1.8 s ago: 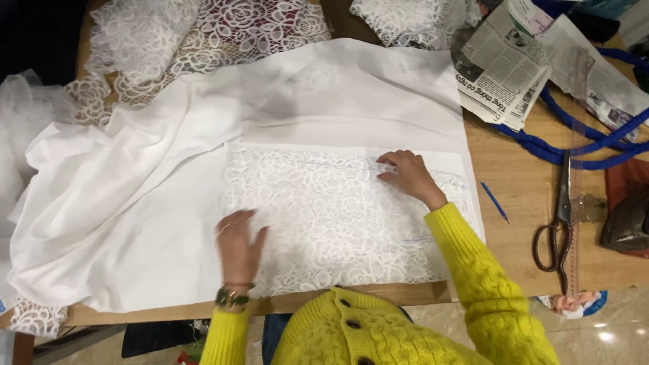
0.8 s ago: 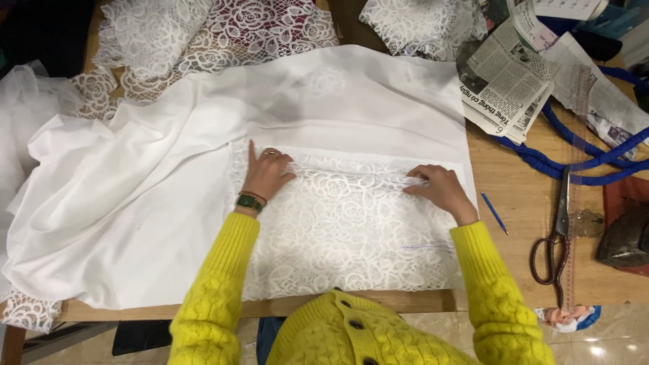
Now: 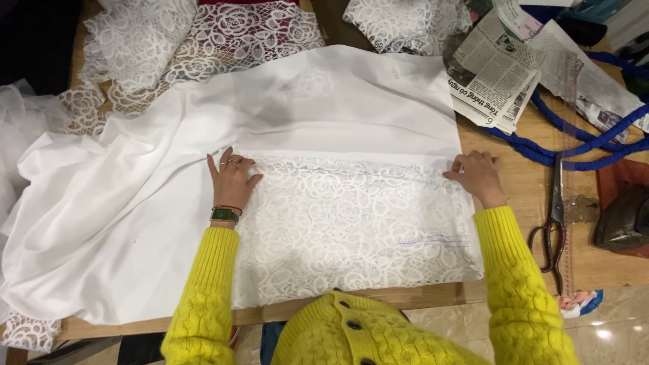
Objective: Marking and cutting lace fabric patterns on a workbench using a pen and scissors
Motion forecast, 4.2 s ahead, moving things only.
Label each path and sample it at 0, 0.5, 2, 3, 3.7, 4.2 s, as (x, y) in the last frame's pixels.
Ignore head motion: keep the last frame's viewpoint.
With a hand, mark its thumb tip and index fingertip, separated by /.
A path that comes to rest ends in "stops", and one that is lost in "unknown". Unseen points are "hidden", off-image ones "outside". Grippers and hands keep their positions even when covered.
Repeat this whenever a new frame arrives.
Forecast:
left hand: (260, 175)/(252, 164) (256, 167)/(252, 166) (288, 230)/(274, 208) (235, 289)/(216, 280) (219, 167)/(212, 154) (215, 160)/(202, 139)
right hand: (442, 176)/(455, 175) (403, 181)/(407, 175) (432, 219)/(439, 194) (327, 271)/(322, 243) (227, 182)/(227, 152) (236, 174)/(234, 167)

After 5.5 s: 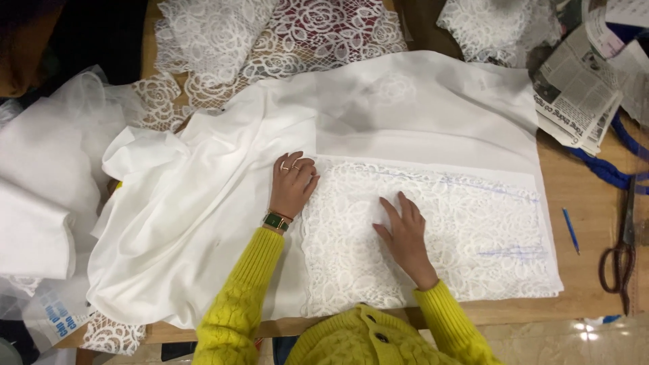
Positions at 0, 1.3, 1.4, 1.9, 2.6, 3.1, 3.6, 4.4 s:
white lace panel with blue pen marks: (424, 235) (422, 228) (420, 230) (427, 239) (436, 234) (437, 232) (438, 235) (438, 239)
large white fabric sheet: (294, 167) (355, 152) (353, 157) (292, 157) stops
left hand: (317, 176)/(313, 175) (477, 278)/(478, 243) (486, 248)/(485, 223) (492, 189)/(491, 185) (495, 188)/(492, 181) (490, 183)/(487, 182) (498, 189)/(496, 183) (512, 188)/(515, 177)
right hand: (376, 225)/(381, 200) (577, 292)/(581, 283) (581, 291)/(583, 282) (569, 286)/(572, 281) (571, 285)/(574, 281) (571, 285)/(576, 282) (573, 285)/(577, 281) (576, 284)/(579, 280)

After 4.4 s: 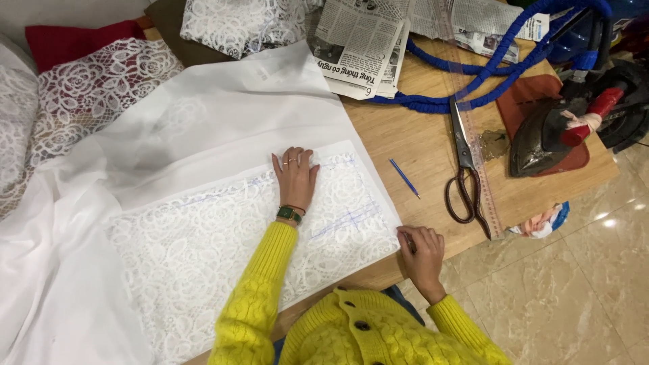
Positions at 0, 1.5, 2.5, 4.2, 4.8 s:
left hand: (316, 165)/(310, 154) (301, 294)/(278, 271) outside outside (234, 325)/(211, 304)
right hand: (400, 234)/(399, 230) (352, 258)/(352, 232) (351, 266)/(351, 241) (262, 289)/(251, 261) (317, 300)/(317, 268)

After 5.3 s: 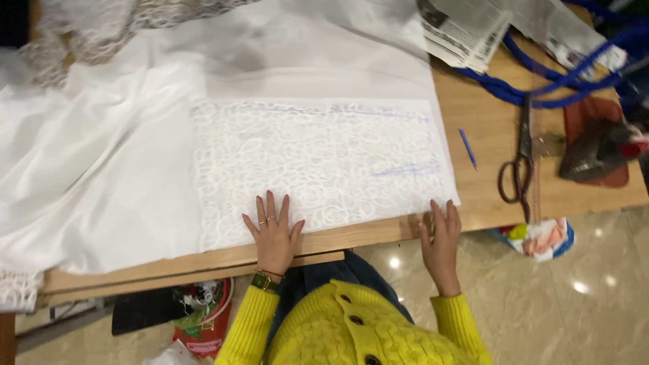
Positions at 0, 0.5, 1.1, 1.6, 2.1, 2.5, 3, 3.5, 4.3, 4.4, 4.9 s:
white lace panel with blue pen marks: (319, 167) (319, 167) (319, 167) (319, 167) (319, 167) (315, 167) (304, 165) stops
left hand: (304, 222)/(289, 198) (390, 233)/(402, 211) (401, 219)/(409, 209) (360, 213)/(361, 199) (199, 156)/(190, 145) (198, 114)/(188, 113) (204, 121)/(198, 111) (203, 122)/(194, 115) (251, 130)/(247, 110) (272, 140)/(268, 118) (275, 138)/(277, 112)
right hand: (420, 225)/(433, 202) (454, 220)/(458, 203) (449, 189)/(450, 173) (374, 167)/(365, 149) (313, 167)/(310, 147) (309, 164)/(307, 145) (306, 165)/(305, 144) (303, 163)/(303, 144) (300, 161)/(301, 142) (300, 161)/(300, 141) (301, 141)/(306, 117)

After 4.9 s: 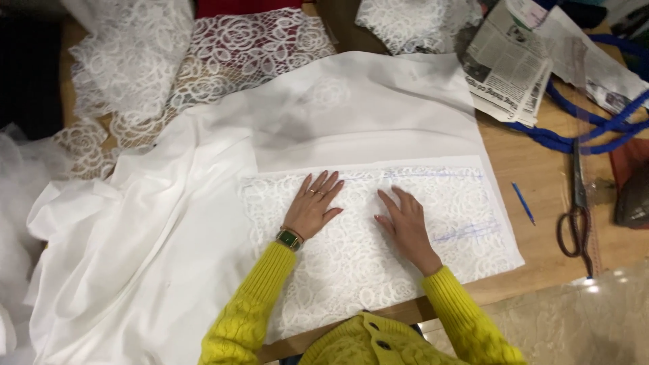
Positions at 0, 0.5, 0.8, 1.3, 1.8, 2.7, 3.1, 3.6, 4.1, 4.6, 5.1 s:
large tailor's scissors: (577, 209) (577, 209) (577, 209) (577, 209) (571, 202) (581, 326) (588, 353) (537, 314) (544, 313) (557, 320) (531, 285)
left hand: (344, 209)/(344, 182) (343, 207)/(345, 181) (344, 208)/(347, 182) (404, 232)/(401, 200) (493, 274)/(502, 263) (513, 269)/(517, 263) (514, 268)/(521, 265) (513, 269)/(518, 265) (516, 269)/(519, 265) (513, 268)/(521, 264) (517, 271)/(525, 265)
right hand: (376, 216)/(379, 190) (375, 198)/(381, 171) (413, 216)/(418, 190) (561, 271)/(586, 253) (585, 246)/(600, 229) (624, 348)/(587, 315) outside/(591, 336) (574, 324)/(546, 303) (581, 319)/(549, 304) (593, 322)/(557, 320) (570, 284)/(532, 281)

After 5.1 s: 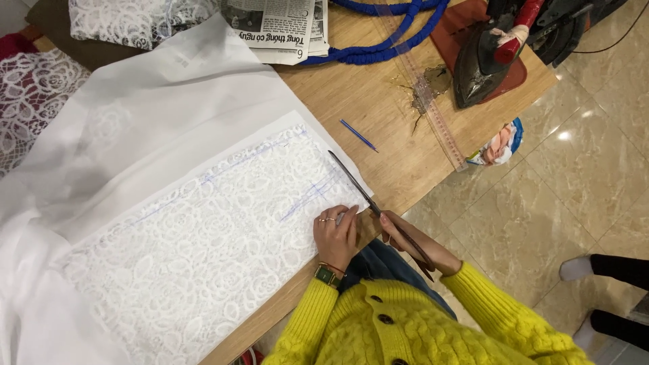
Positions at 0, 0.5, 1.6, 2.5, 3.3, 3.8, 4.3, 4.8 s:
large tailor's scissors: (383, 218) (382, 218) (363, 196) (347, 178) (351, 184) (356, 179) (413, 110) (384, 64)
left hand: (353, 217)/(357, 208) (352, 217)/(357, 208) (350, 216)/(353, 209) (348, 216)/(350, 210) (347, 217)/(350, 211) (362, 216)/(355, 211) (362, 184)/(357, 179) (360, 155)/(335, 147)
right hand: (382, 214)/(369, 220) (377, 217)/(370, 229) (357, 190)/(357, 209) (337, 171)/(341, 187) (336, 178)/(345, 194) (352, 169)/(353, 194) (417, 103)/(400, 128) (376, 62)/(398, 82)

